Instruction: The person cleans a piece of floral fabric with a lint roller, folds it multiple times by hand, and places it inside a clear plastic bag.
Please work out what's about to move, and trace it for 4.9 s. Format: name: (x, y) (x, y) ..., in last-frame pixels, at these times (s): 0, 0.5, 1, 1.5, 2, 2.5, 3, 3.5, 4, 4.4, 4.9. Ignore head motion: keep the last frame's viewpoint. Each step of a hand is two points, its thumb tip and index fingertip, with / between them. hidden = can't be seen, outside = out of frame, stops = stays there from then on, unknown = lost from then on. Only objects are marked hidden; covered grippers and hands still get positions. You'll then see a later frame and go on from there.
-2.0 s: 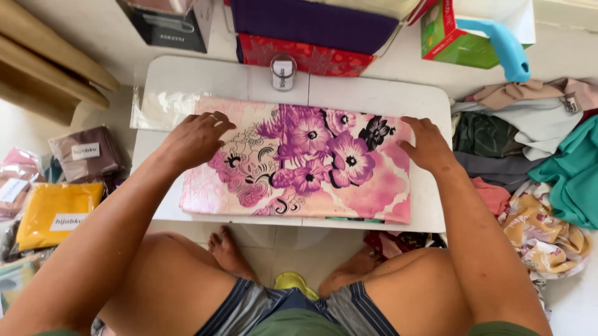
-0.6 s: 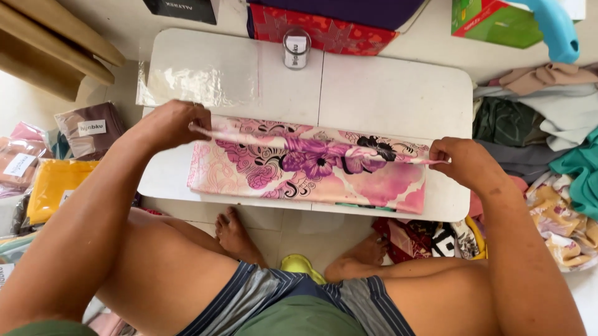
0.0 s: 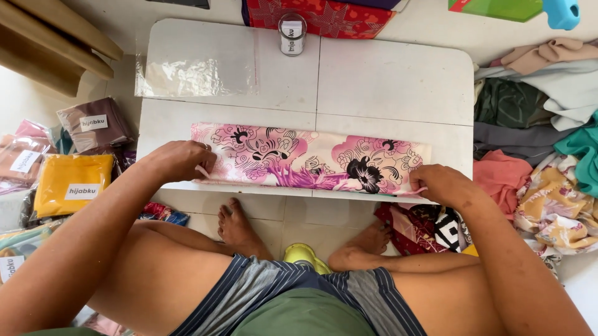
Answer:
pink floral fabric: (310, 161) (310, 162) (307, 146) (302, 127) (290, 120) stops
blue lint roller: (561, 9) (561, 9) (561, 9) (561, 9) (561, 9) outside (380, 104) (396, 108) (399, 106) (294, 106) (177, 107)
left hand: (202, 177)/(207, 171) (211, 127)/(224, 115) (211, 116)/(213, 109) (208, 138)/(214, 115) (208, 132)/(211, 122) (208, 141)/(212, 134) (201, 142)/(207, 117) (205, 133)/(203, 111) (186, 139)/(192, 118) (182, 117)/(188, 103) (191, 116)/(194, 108)
right hand: (423, 194)/(420, 191) (411, 149)/(405, 129) (412, 134)/(409, 127) (398, 148)/(394, 116) (468, 46)/(502, 22) outside (402, 108)/(395, 97) (414, 114)/(410, 102) (422, 107)/(421, 98) (325, 100)/(324, 90) (222, 100)/(223, 88)

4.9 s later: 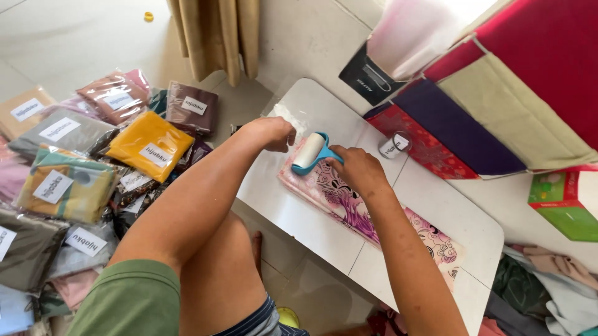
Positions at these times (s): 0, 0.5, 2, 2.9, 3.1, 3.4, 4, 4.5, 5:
blue lint roller: (320, 153) (349, 170) (406, 239) (301, 173) (297, 171) (300, 174) (336, 169) (344, 176) (468, 260)
left hand: (284, 150)/(288, 145) (284, 164)/(292, 159) (268, 162)/(277, 168) (287, 146)/(288, 140) (291, 147)/(293, 138) (297, 147)/(299, 138) (294, 150)/(301, 137) (273, 169)/(294, 144) (273, 166)/(295, 142)
right hand: (331, 160)/(331, 150) (362, 178)/(361, 167) (421, 251)/(418, 235) (307, 183)/(311, 170) (308, 181)/(311, 168) (309, 183)/(312, 170) (348, 174)/(344, 163) (358, 186)/(353, 171) (484, 271)/(480, 257)

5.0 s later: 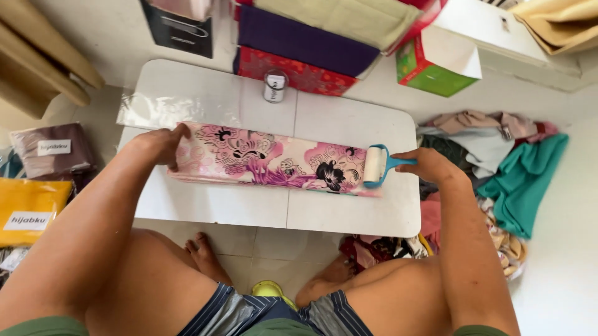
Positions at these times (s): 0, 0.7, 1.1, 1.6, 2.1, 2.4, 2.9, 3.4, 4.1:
blue lint roller: (386, 164) (404, 172) (388, 156) (403, 158) (368, 183) (389, 176) (300, 169) (218, 161) (237, 137)
left hand: (174, 173)/(185, 138) (189, 166)/(189, 153) (191, 163)/(192, 159) (186, 175)/(189, 171) (179, 180)/(183, 175) (171, 172)/(176, 170) (180, 169)/(179, 160) (169, 142)/(171, 133) (183, 155)/(181, 145)
right hand: (399, 167)/(393, 157) (419, 184)/(413, 168) (401, 164)/(399, 150) (410, 167)/(409, 153) (383, 194)/(374, 175) (404, 188)/(399, 174) (313, 171)/(306, 160) (224, 162)/(218, 152) (249, 141)/(240, 129)

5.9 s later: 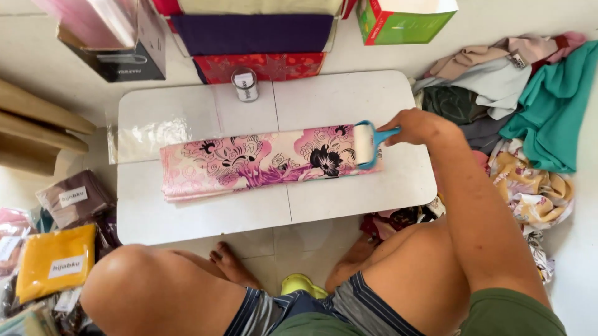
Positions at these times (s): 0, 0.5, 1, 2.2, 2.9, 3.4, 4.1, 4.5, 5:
blue lint roller: (375, 140) (370, 153) (262, 159) (177, 160) (249, 158) (357, 133) (383, 154) (359, 136) (346, 143)
right hand: (385, 142)/(379, 131) (379, 154)/(374, 143) (271, 160)/(263, 149) (186, 163)/(181, 153) (262, 164)/(253, 149) (374, 143)/(368, 131) (405, 161)/(392, 147) (377, 145)/(374, 130) (368, 149)/(359, 135)

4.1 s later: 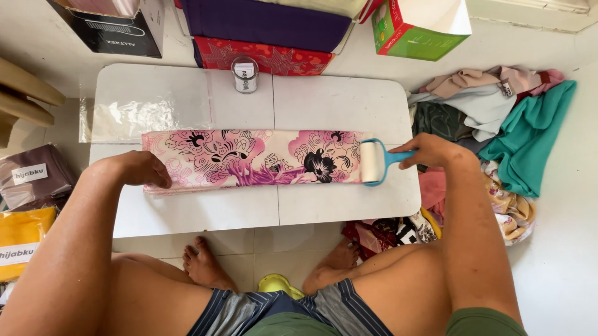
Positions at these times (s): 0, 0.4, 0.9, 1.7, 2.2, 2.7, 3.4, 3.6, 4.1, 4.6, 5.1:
blue lint roller: (384, 160) (362, 139) (353, 145) (166, 171) (181, 143) (269, 140) (336, 153) (378, 161) (479, 15) (440, 29) (440, 29)
left hand: (165, 187)/(165, 184) (162, 183)/(161, 181) (165, 178)/(161, 170) (162, 148)/(153, 142) (153, 147)/(160, 136) (174, 162)/(171, 146) (175, 173)/(176, 173) (177, 181)/(177, 179) (186, 155)/(180, 146) (183, 145)/(194, 127) (178, 151)/(183, 136)
right hand: (405, 169)/(393, 153) (380, 150)/(377, 135) (372, 153)/(364, 139) (172, 175)/(164, 159) (186, 146)/(178, 132) (277, 144)/(268, 131) (355, 162)/(346, 144) (400, 173)/(391, 154) (476, 64)/(507, 24) (430, 48)/(491, 6) (340, 146)/(331, 124)

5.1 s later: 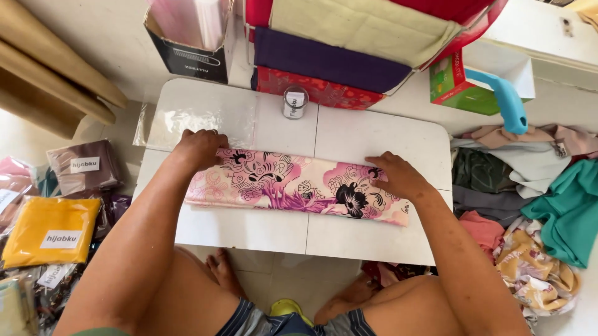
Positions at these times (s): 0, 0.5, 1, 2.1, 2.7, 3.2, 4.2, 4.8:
pink floral fabric: (299, 185) (311, 173) (312, 179) (294, 189) stops
blue lint roller: (495, 86) (495, 86) (495, 86) (495, 86) (387, 143) (406, 191) (364, 176) (226, 159)
left hand: (218, 163)/(225, 150) (214, 150)/(217, 144) (212, 189)/(224, 184) (225, 176)/(225, 164) (215, 177)/(219, 164) (213, 174)/(210, 160) (206, 167)/(204, 154) (207, 159)/(203, 145)
right hand: (374, 184)/(368, 160) (413, 180)/(407, 167) (405, 210)/(399, 206) (504, 103)/(575, 84) (411, 163)/(411, 139) (428, 204)/(414, 185) (378, 186)/(368, 171) (240, 168)/(228, 153)

